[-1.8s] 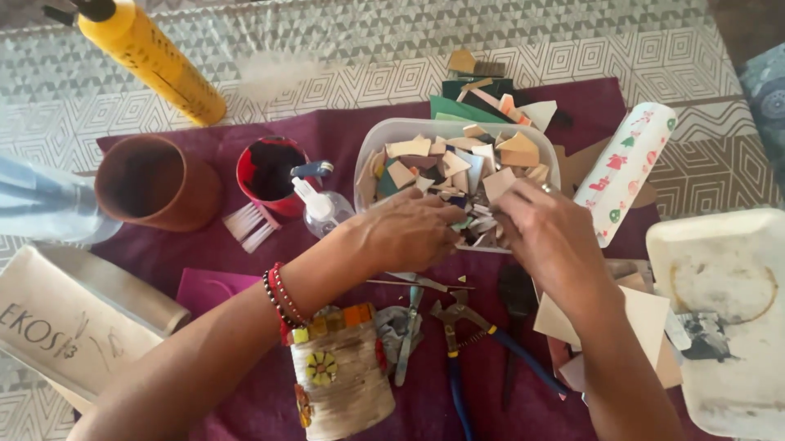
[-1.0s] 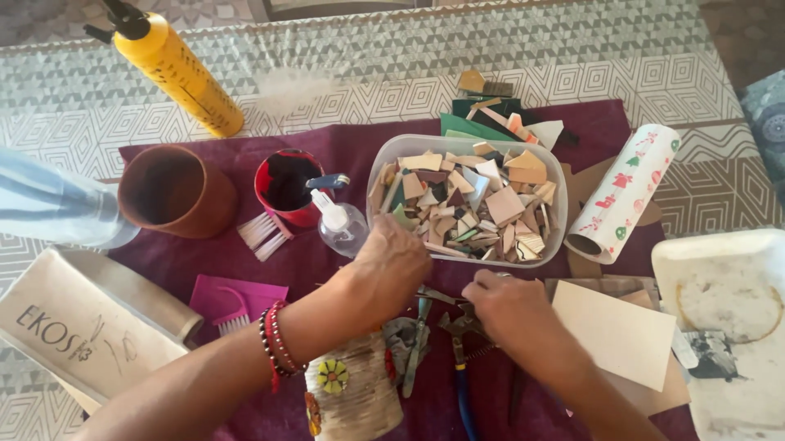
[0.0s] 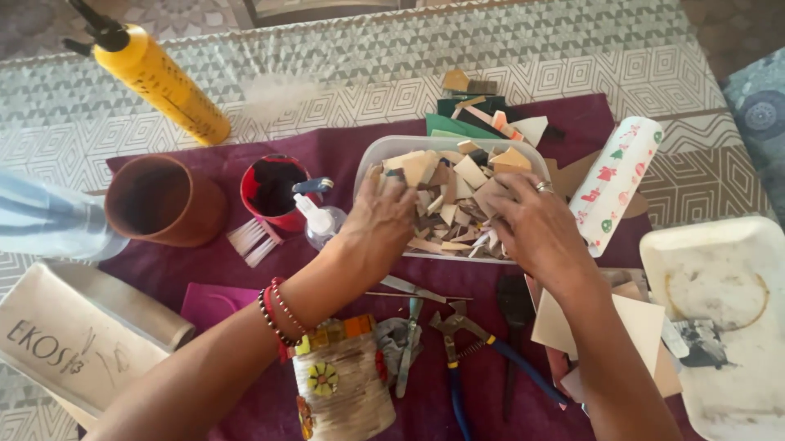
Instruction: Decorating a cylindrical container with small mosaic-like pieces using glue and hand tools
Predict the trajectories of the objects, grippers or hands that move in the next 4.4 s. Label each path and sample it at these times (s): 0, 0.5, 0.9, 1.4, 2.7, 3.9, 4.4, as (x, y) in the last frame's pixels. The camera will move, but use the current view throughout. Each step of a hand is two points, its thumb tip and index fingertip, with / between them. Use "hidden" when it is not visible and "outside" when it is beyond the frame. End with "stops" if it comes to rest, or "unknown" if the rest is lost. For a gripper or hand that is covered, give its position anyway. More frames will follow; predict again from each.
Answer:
blue-handled tile nippers: (471, 347) (471, 347) (471, 347) (471, 347) (471, 347) (513, 351) (514, 227)
small green tile piece: hidden hidden hidden hidden hidden (440, 219) (423, 219)
left hand: (398, 228)/(406, 214) (439, 215)/(441, 222) (416, 229)/(417, 234) (428, 222)/(436, 224) (456, 227)/(455, 233) (434, 244)/(442, 215) (414, 239)/(420, 205)
right hand: (498, 224)/(488, 205) (494, 228)/(487, 209) (485, 228)/(468, 218) (463, 239)/(468, 230) (483, 359)/(494, 329) (538, 395)/(544, 338) (544, 252)/(539, 211)

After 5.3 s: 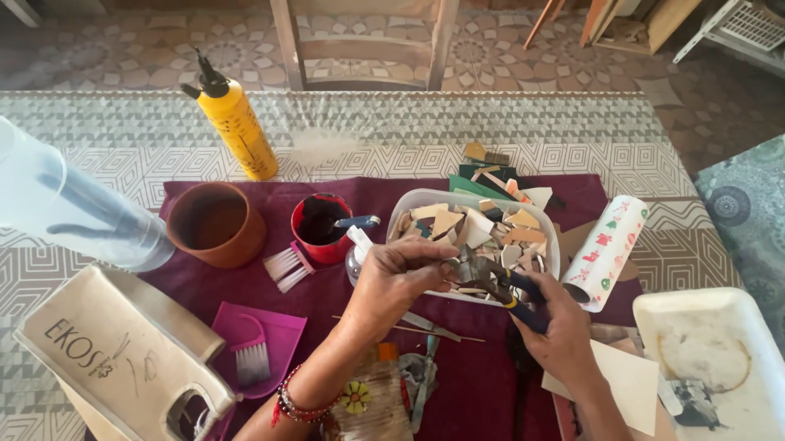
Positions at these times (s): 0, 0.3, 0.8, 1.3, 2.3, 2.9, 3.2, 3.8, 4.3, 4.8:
right hand: (514, 311)/(520, 272) (512, 312)/(523, 269) (512, 314)/(519, 272) (513, 313)/(521, 274) (513, 317)/(516, 284) (515, 314)/(521, 302) (514, 314)/(521, 300) (516, 305)/(525, 289) (515, 307)/(523, 287) (513, 317)/(522, 281)

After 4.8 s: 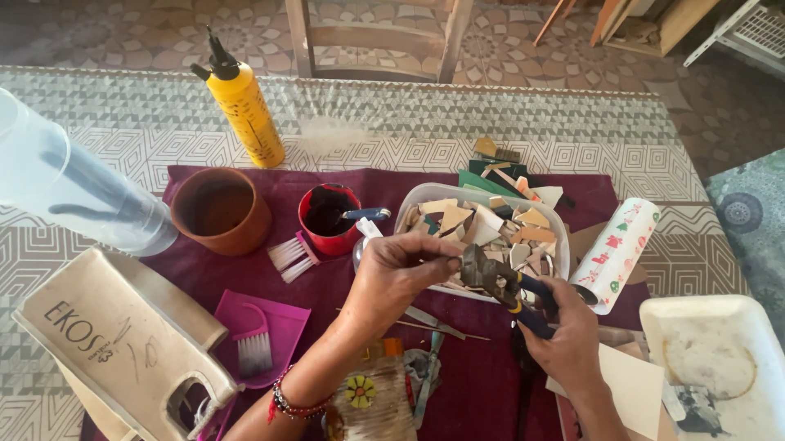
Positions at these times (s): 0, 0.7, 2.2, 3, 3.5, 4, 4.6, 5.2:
blue-handled tile nippers: (514, 292) (508, 292) (507, 290) (513, 290) (533, 280) (527, 288) (520, 294) (495, 369)
small green tile piece: (462, 258) (458, 260) (452, 261) (449, 265) (457, 256) (467, 261) (467, 261) (420, 356)
left hand: (457, 265)/(461, 253) (456, 262)/(462, 258) (442, 267)/(433, 253) (442, 268)/(434, 257) (454, 262)/(463, 248) (457, 263)/(463, 257) (457, 269)/(461, 259) (413, 355)/(419, 348)
right hand: (520, 317)/(532, 281) (518, 315)/(528, 277) (514, 318)/(533, 272) (521, 314)/(530, 287) (535, 304)/(545, 282) (531, 311)/(540, 282) (527, 321)/(537, 282) (489, 408)/(531, 370)

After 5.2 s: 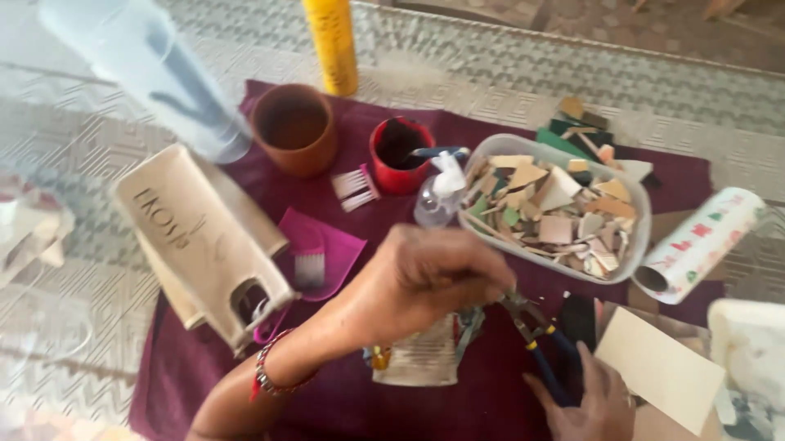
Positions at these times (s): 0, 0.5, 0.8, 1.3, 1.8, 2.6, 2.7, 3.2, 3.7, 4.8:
small green tile piece: (509, 295) (433, 345) (424, 338) (421, 329) (427, 333) (432, 336) (431, 335) (430, 339) stops
left hand: (504, 292)/(507, 288) (425, 340)/(431, 343) (416, 332)/(421, 337) (398, 332)/(402, 327) (409, 337)/(416, 330) (416, 348)/(427, 335) (417, 350)/(427, 329) (418, 351)/(427, 331) (416, 350)/(423, 340) (422, 359)/(421, 335)
right hand: (528, 373)/(581, 345) (465, 378)/(467, 370) (429, 352)/(434, 336) (425, 338)/(429, 333) (430, 341)/(434, 336) (434, 344)/(438, 340) (431, 346)/(436, 342) (432, 349)/(436, 347) (431, 346)/(433, 345) (432, 352)/(435, 345)

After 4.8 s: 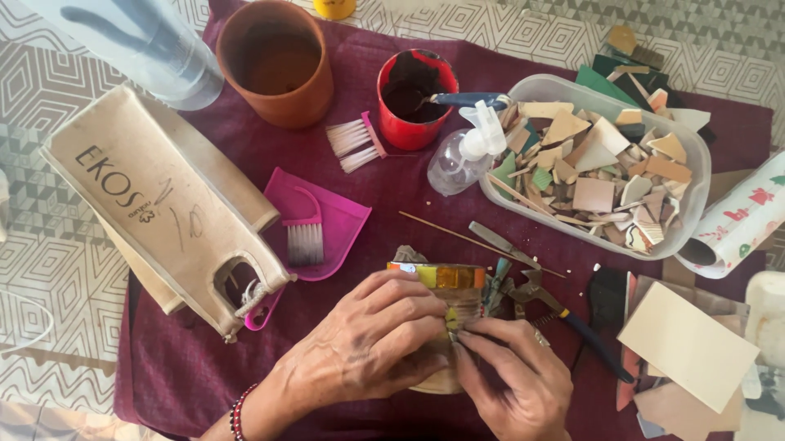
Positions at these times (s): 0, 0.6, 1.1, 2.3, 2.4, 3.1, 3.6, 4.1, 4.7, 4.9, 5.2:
blue-handled tile nippers: (545, 310) (545, 310) (545, 310) (650, 229) (650, 229) (661, 221) (584, 302) (554, 321) (550, 307) stops
small green tile piece: (453, 336) (605, 293) (612, 219) (585, 193) (585, 195) (583, 203) (613, 225) (475, 334) (464, 339) (467, 335) (451, 321)
left hand: (447, 359)/(445, 329) (593, 294)/(592, 280) (600, 231)/(614, 213) (575, 197)/(584, 193) (570, 202)/(583, 197) (581, 207)/(585, 202) (597, 235)/(617, 221) (458, 349)/(475, 339) (448, 347)/(462, 346) (455, 349)/(451, 325) (433, 408)/(410, 248)
right hand: (455, 344)/(459, 335) (559, 339)/(609, 304) (524, 391)/(586, 325) (652, 268)/(687, 201) (654, 268)/(684, 205) (662, 254)/(680, 229) (561, 344)/(627, 304) (521, 365)/(537, 338) (459, 351)/(467, 343) (478, 340)/(480, 338) (457, 331)/(463, 320)

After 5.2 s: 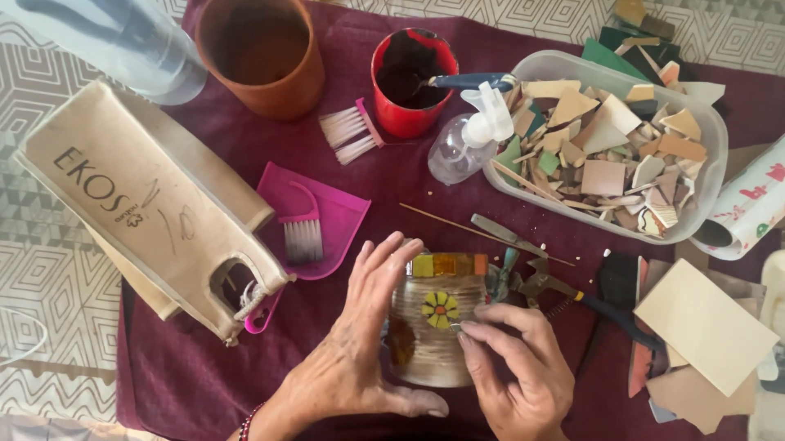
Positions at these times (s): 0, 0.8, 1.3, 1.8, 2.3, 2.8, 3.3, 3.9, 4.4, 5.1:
left hand: (441, 419)/(411, 251) (452, 402)/(425, 273) (455, 403)/(425, 273) (456, 403)/(428, 277) (455, 402)/(427, 275) (453, 404)/(428, 277) (452, 401)/(429, 276) (455, 405)/(431, 279) (454, 405)/(431, 278) (454, 412)/(424, 274)
right hand: (463, 335)/(470, 323) (458, 333)/(467, 320) (462, 337)/(472, 318) (462, 333)/(473, 323) (466, 339)/(469, 330) (457, 338)/(467, 334) (456, 343)/(458, 333) (462, 349)/(471, 329) (459, 344)/(464, 331) (496, 357)/(498, 323)

